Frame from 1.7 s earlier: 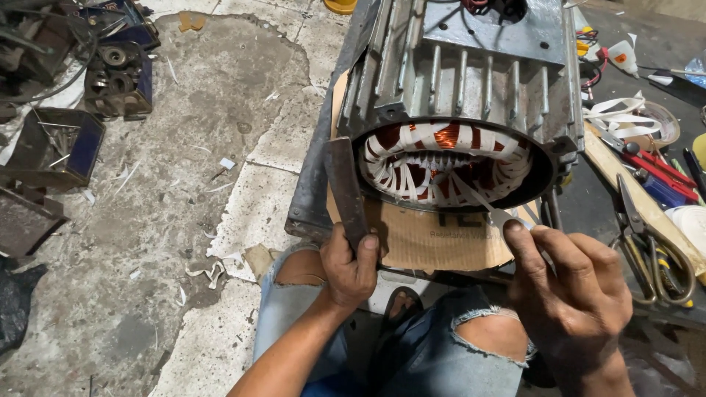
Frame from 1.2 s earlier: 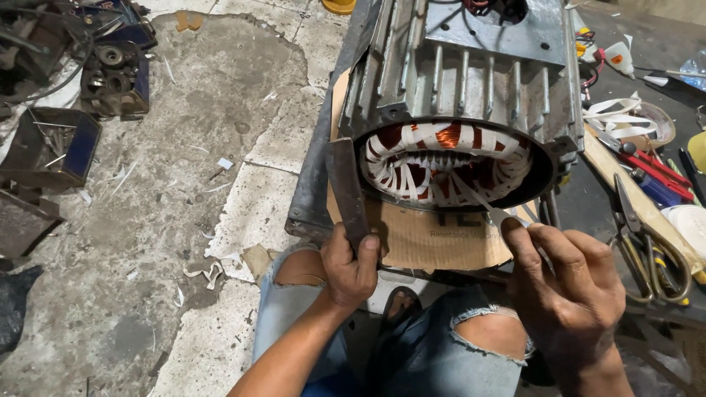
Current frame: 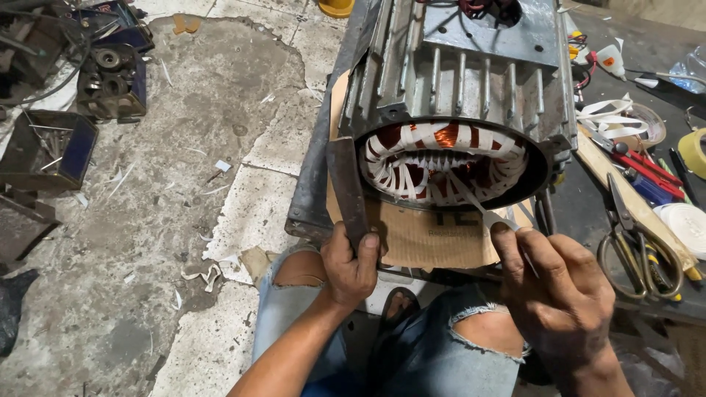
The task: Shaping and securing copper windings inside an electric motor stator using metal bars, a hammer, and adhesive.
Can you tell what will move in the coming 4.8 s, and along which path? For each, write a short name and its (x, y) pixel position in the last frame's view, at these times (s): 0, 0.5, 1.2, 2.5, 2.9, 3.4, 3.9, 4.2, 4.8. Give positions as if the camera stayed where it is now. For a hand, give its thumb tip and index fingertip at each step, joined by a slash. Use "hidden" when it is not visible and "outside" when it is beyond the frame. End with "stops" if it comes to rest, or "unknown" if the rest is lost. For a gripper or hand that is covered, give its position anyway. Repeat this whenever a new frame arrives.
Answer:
flat metal bar: (350, 204) (349, 205) (352, 207) (352, 208) (353, 207) (354, 207) (361, 205) stops
small white glue bottle with long nozzle: (496, 223) (506, 232) (508, 233) (506, 232) (501, 235) (501, 233) (513, 239) stops
right hand: (514, 244)/(498, 229) (527, 260)/(508, 244) (530, 258)/(511, 240) (523, 257)/(508, 237) (522, 261)/(501, 238) (522, 260)/(501, 239) (533, 263)/(515, 244) (540, 259)/(512, 242) (536, 258)/(509, 244)

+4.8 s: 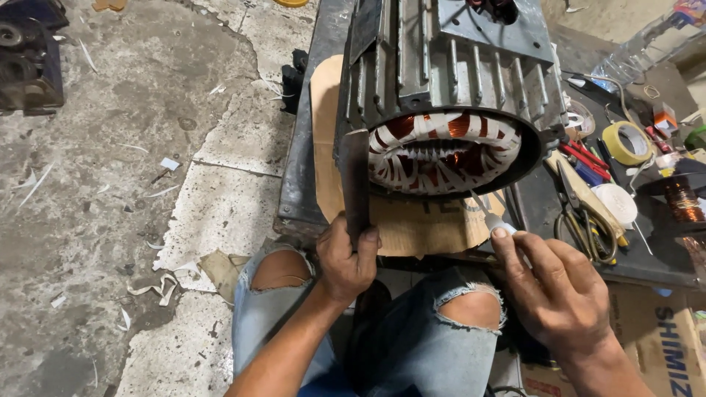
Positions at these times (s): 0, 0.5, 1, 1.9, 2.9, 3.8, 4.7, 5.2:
small white glue bottle with long nozzle: (498, 225) (492, 222) (493, 222) (490, 216) (510, 215) (507, 213) (504, 212) (543, 248)
right hand: (518, 241)/(499, 230) (515, 239)/(491, 228) (514, 241)/(490, 233) (510, 238)/(487, 222) (528, 241)/(506, 225) (530, 237)/(505, 220) (516, 236)/(502, 216) (543, 278)/(549, 249)

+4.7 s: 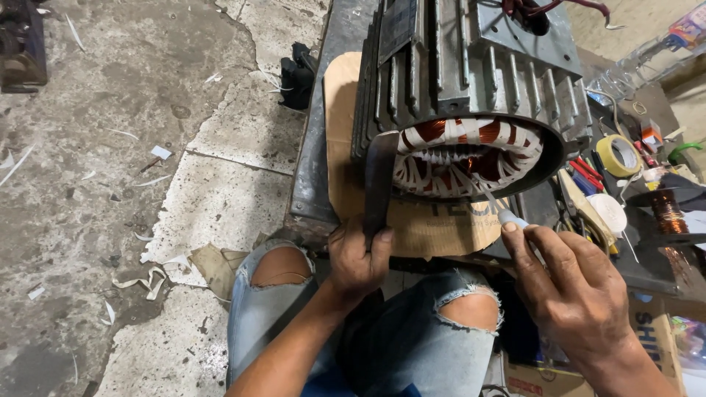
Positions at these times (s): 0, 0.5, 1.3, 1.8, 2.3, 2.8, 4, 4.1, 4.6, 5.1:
flat metal bar: (377, 200) (376, 200) (357, 202) (358, 203) (352, 200) (372, 269) (357, 293) (374, 284) (424, 224) (421, 217)
small white glue bottle with long nozzle: (511, 221) (545, 257) (574, 211) (556, 213) (547, 212) stops
small hammer with black handle: (525, 231) (525, 231) (525, 231) (525, 231) (525, 231) (526, 244) (436, 237) (447, 235) (464, 219) (456, 214)
left hand: (388, 231)/(381, 228) (389, 231)/(382, 229) (377, 232)/(375, 231) (381, 233)/(376, 234) (376, 232)/(373, 231) (390, 307)/(396, 296) (370, 325)/(377, 315) (386, 318)/(394, 308) (429, 235)/(442, 230) (424, 225)/(437, 225)
right hand: (522, 245)/(511, 225) (544, 286)/(552, 259) (569, 215)/(589, 201) (543, 219)/(556, 206) (562, 248)/(573, 249) (519, 282)/(528, 264) (431, 290)/(443, 257) (438, 293)/(456, 254) (453, 253)/(453, 213) (454, 246)/(455, 208)

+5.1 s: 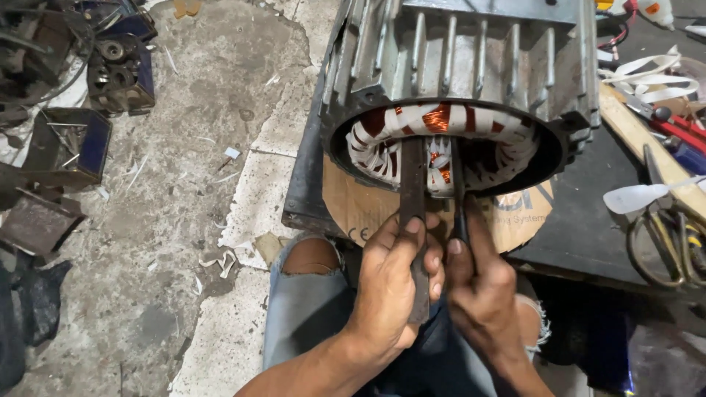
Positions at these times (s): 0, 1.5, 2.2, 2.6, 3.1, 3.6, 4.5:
flat metal bar: (413, 215) (408, 211) (414, 217) (408, 214) (407, 291) (305, 274) (247, 150)
small white glue bottle with long nozzle: (634, 197) (634, 197) (634, 197) (634, 197) (634, 197) (634, 197) (654, 234)
small hammer with black handle: (460, 210) (470, 205) (475, 212) (455, 209) (479, 317) (361, 320) (306, 199)
left hand: (414, 225)/(434, 223) (404, 224)/(422, 222) (412, 232)/(435, 232) (402, 228)/(424, 230) (427, 329)/(425, 314) (335, 299)/(350, 286) (294, 157)/(295, 168)
right hand: (461, 247)/(467, 202) (476, 260)/(480, 213) (473, 270)/(485, 227) (453, 266)/(455, 223) (478, 349)/(489, 317) (531, 326)/(540, 301) (653, 232)/(642, 234)

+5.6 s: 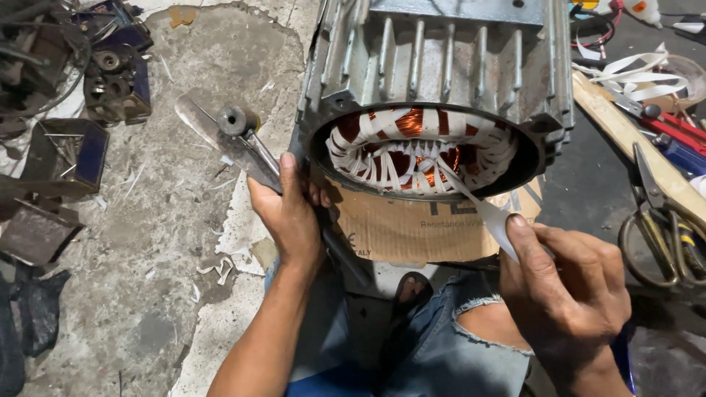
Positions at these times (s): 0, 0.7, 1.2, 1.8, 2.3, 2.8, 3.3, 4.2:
small white glue bottle with long nozzle: (499, 225) (501, 221) (489, 219) (485, 218) (487, 218) (485, 220) stops
right hand: (530, 225)/(515, 222) (529, 227)/(514, 217) (521, 219)/(502, 213) stops

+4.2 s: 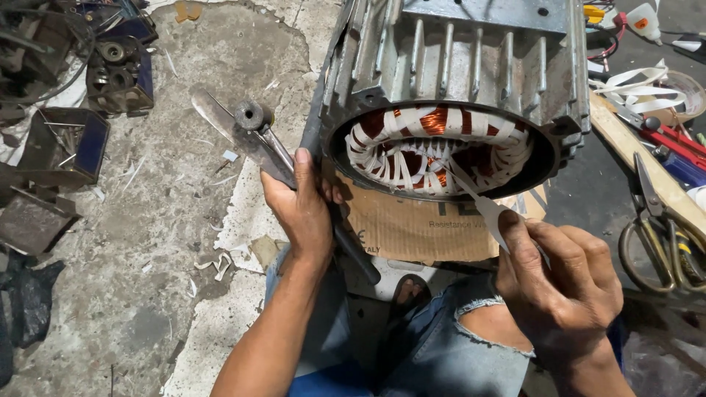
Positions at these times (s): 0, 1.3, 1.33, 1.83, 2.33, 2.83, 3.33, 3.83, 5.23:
flat metal bar: (249, 143) (255, 185) (256, 195) (600, 231) (596, 164) (614, 172) (615, 172) (617, 189) (524, 199)
small white glue bottle with long nozzle: (494, 218) (701, 240) (700, 230) (657, 185) (644, 189) (656, 187) (659, 192) (665, 199) hidden
small hammer with black handle: (309, 191) (320, 243) (322, 251) (539, 306) (537, 212) (564, 228) (571, 230) (578, 240) (512, 223)
finned motor stator with copper windings: (451, 84) (451, 84) (451, 84) (451, 84) (451, 84) (451, 84) (451, 84) (451, 84) (433, 41)
left hand: (301, 152)/(298, 159) (318, 204)/(315, 198) (325, 220)/(318, 211) (583, 298)/(564, 265) (566, 196)/(565, 183) (591, 222)/(592, 188) (598, 224)/(597, 175) (597, 240)/(607, 204) (330, 60)/(346, 10)
right hand: (526, 223)/(508, 217) (693, 243)/outside (692, 234)/outside (637, 189)/(665, 188) (624, 187)/(667, 184) (638, 185)/(668, 189) (642, 192)/(692, 181) (654, 218)/outside outside

